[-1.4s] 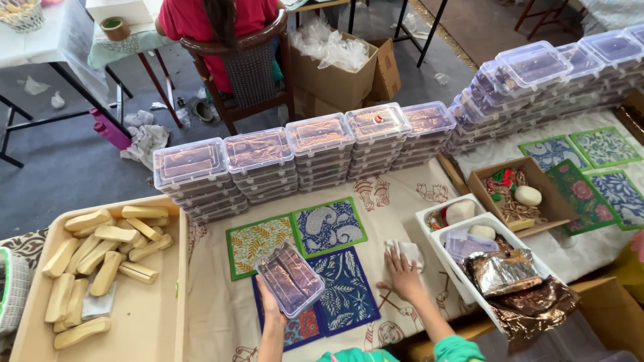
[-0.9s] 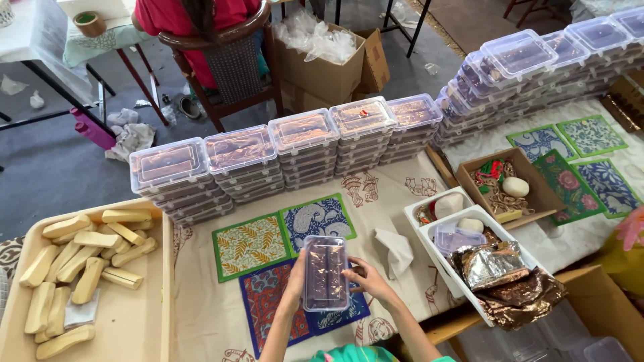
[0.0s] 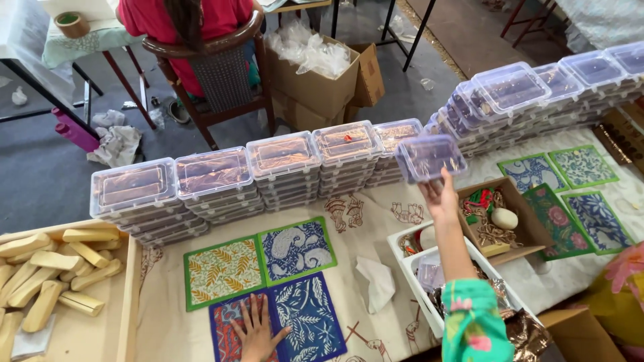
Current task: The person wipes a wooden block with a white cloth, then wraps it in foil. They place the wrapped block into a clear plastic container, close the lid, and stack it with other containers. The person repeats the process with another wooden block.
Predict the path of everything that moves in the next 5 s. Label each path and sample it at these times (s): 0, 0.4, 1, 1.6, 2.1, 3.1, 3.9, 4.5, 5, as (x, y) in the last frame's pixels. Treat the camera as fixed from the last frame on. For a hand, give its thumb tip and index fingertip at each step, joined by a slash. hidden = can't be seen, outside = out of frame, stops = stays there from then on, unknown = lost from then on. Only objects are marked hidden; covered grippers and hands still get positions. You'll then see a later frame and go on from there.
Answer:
clear plastic container with foil-wrapped blocks: (431, 159) (417, 128) (407, 126) stops
pair of pale wooden blocks: hidden hidden hidden hidden hidden hidden hidden (87, 282) (82, 312)
left hand: (291, 329)/(262, 296) (293, 328)/(264, 296) (292, 326)/(264, 295) (286, 319)/(262, 292) (213, 315)/(199, 299) (115, 254)/(96, 237) (113, 265)/(106, 246) (98, 292)/(80, 292) (108, 316)/(89, 326)
right hand: (445, 169)/(438, 172) (427, 136)/(421, 143) (414, 134)/(410, 144) (312, 242)/(315, 220) (256, 328)/(256, 301) (253, 303)/(257, 284) (256, 305)/(259, 286) stops

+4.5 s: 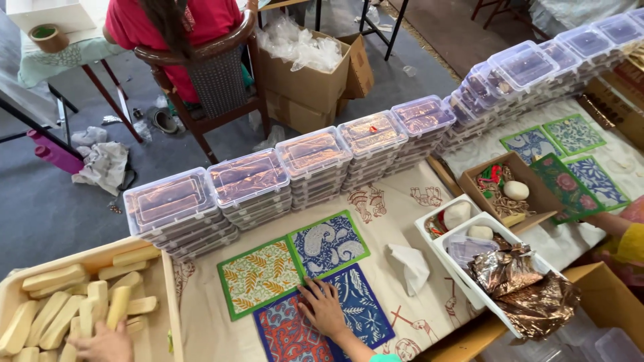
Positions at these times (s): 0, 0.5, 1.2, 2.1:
white cloth: (410, 267) (410, 267) (416, 264) (378, 266)
pair of pale wooden blocks: (113, 310) (116, 341) (311, 284) (309, 293)
left hand: (126, 318)/(107, 321) (145, 341)/(124, 355) (316, 306)/(308, 288) (305, 298)/(293, 284)
right hand: (300, 304)/(300, 285) (303, 307)/(302, 288) (388, 272)/(396, 256) (399, 265)/(388, 262)

